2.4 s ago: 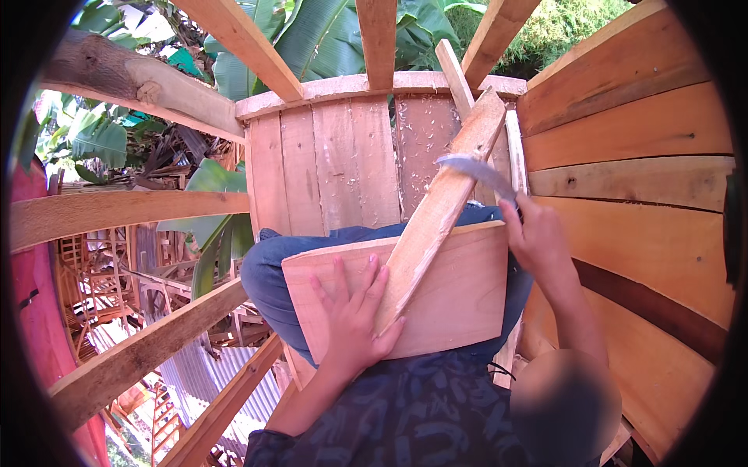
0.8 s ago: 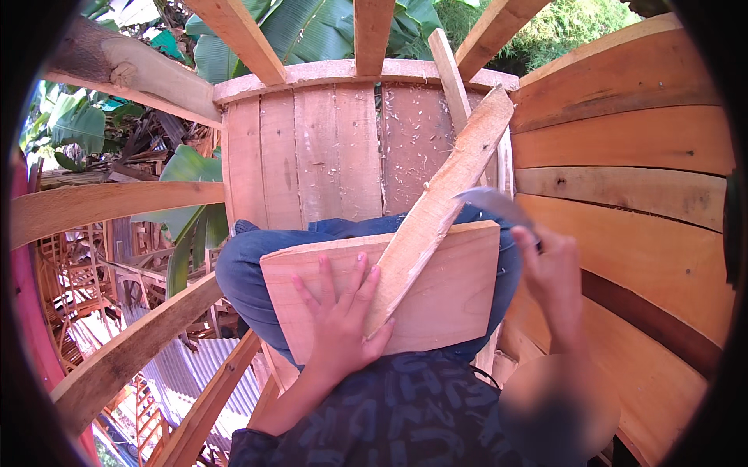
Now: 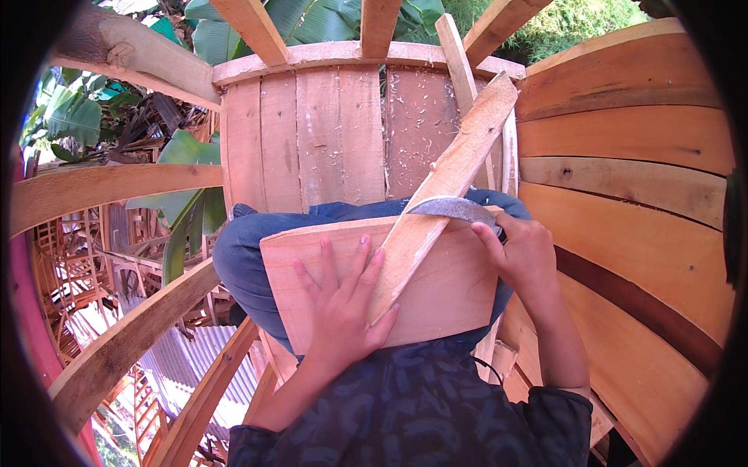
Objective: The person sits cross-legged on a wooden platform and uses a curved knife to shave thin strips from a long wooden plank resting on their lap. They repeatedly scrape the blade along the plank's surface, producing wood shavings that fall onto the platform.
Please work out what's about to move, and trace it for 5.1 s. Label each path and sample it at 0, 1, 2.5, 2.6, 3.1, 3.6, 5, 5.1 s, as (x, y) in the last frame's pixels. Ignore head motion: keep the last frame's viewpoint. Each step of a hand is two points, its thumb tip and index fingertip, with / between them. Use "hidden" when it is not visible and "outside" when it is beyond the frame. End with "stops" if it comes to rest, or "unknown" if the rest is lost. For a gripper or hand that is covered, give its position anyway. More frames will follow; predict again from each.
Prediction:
curved knife: (465, 210) (527, 139) (456, 201) (476, 168) (494, 147) (508, 137) (483, 147) (502, 119)
long wooden plank with pointed end: hidden (441, 194) (434, 184) stops
right hand: (477, 223)/(501, 229) (530, 165)/(545, 191) (469, 207)/(500, 217) (481, 185)/(509, 199) (499, 161)/(512, 184) (512, 160)/(524, 182) (504, 145)/(509, 159) (505, 141)/(507, 159)

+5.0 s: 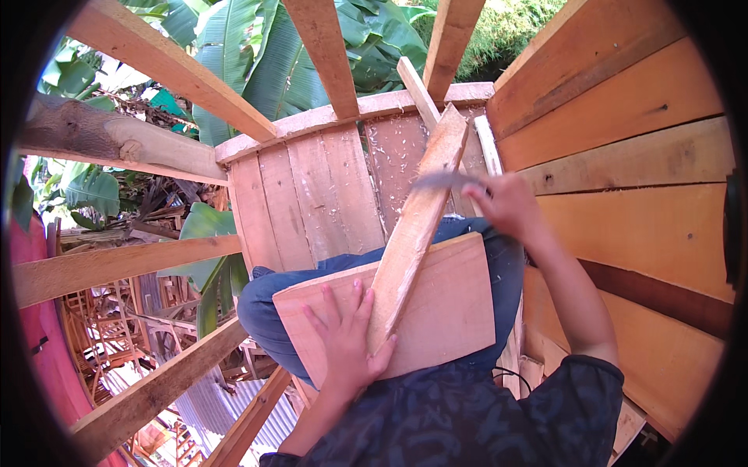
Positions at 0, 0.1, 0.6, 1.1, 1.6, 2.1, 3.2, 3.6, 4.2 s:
curved knife: (456, 180) (467, 148) (494, 140) (474, 240) (457, 189) (447, 194) (467, 168) (451, 190) (450, 180)
left hand: (393, 340)/(368, 292) (393, 340)/(368, 292) (392, 343)/(368, 295) (391, 344)/(372, 300) (390, 341)/(373, 305) stops
right hand: (471, 173)/(485, 183) (472, 169)/(483, 184) (495, 163)/(504, 182) (478, 252)/(498, 254) (477, 180)/(490, 191) (465, 182)/(478, 187) (468, 181)/(486, 188) (462, 195)/(474, 194) (462, 181)/(475, 185)

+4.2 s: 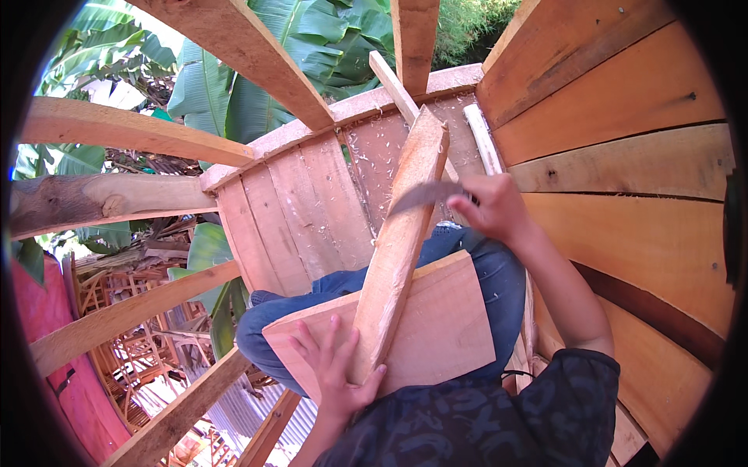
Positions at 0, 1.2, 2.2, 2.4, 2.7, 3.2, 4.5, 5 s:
curved knife: (435, 191) (440, 172) (484, 141) (481, 139) (481, 143) (498, 136) (448, 129) (477, 149)
long wooden plank with pointed end: hidden (403, 235) (407, 247) (408, 246) (410, 246) (416, 247) (412, 252) (410, 250)
right hand: (447, 194)/(466, 193) (455, 174)/(474, 183) (482, 157)/(520, 170) (480, 153)/(520, 165) (480, 168)/(513, 180) (508, 152)/(521, 181) (461, 156)/(492, 181) (476, 168)/(513, 181)

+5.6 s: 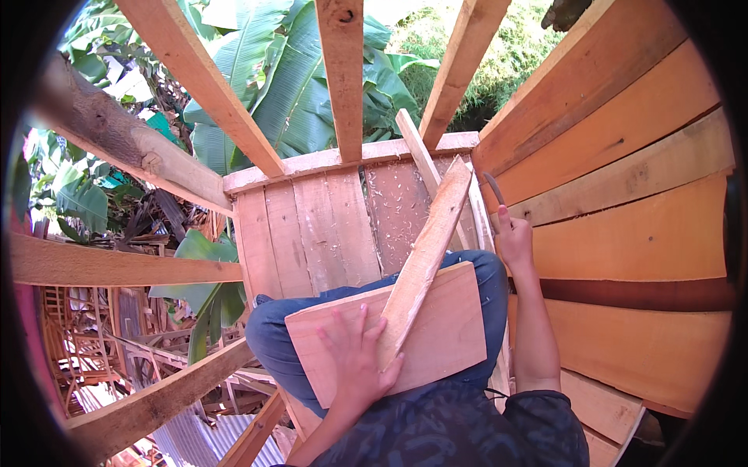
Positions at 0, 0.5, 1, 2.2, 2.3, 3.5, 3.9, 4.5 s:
curved knife: (498, 194) (471, 253) (442, 273) (461, 256) (479, 227) (491, 243) (480, 208) (459, 232)
right hand: (500, 209)/(504, 235) (474, 265)/(485, 276) (452, 284)/(483, 288) (464, 261)/(500, 261) (482, 235)/(514, 245) (486, 253)/(507, 271) (475, 221)/(507, 232) (458, 245)/(485, 249)

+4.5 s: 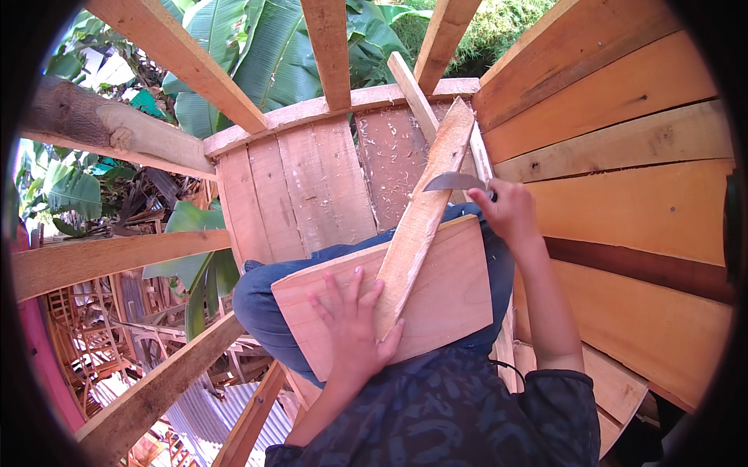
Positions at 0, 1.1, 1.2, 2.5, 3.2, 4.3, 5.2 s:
curved knife: (463, 182) (434, 190) (445, 168) (479, 225) (455, 232) (499, 168) (474, 173)
left hand: (401, 322)/(378, 282) (398, 325)/(373, 286) (398, 325)/(373, 286) (396, 327)/(378, 290) (392, 334)/(377, 294) (396, 337)/(380, 301) (398, 331)/(384, 296)
right hand: (462, 197)/(491, 202) (457, 183)/(469, 185) (472, 167)/(481, 177) (479, 246)/(471, 243) (458, 246)/(464, 242) (496, 185)/(511, 205) (471, 181)/(506, 188)

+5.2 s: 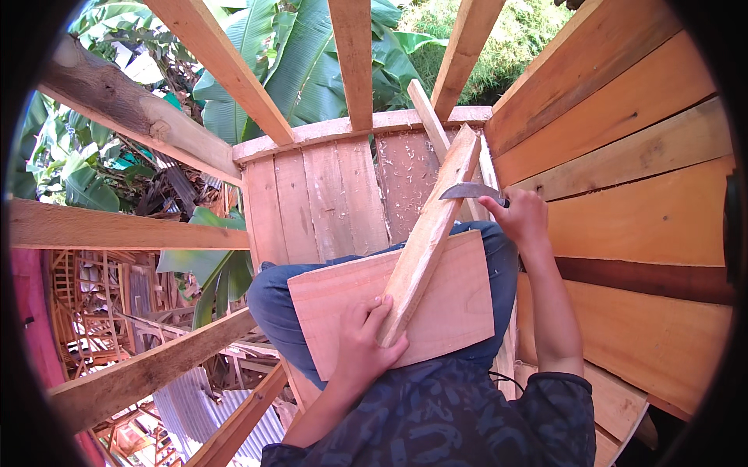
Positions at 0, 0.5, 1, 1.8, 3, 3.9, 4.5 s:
curved knife: (479, 191) (520, 161) (449, 213) (457, 218) (464, 226) (528, 216) (432, 287)
long wooden plank with pointed end: (429, 232) (426, 231) (421, 231) (427, 233) (427, 253) (462, 266) (438, 259)
left hand: (400, 334)/(389, 299) (400, 334)/(386, 299) (401, 333)/(389, 298) (403, 332)/(390, 299) (404, 328)/(393, 301) (406, 373)/(414, 322) (402, 349)/(405, 310)
right hand: (476, 198)/(509, 207) (517, 176)/(528, 202) (458, 212)/(491, 217) (472, 215)/(488, 218) (450, 252)/(455, 251) (484, 250)/(448, 245) (440, 296)/(464, 295)

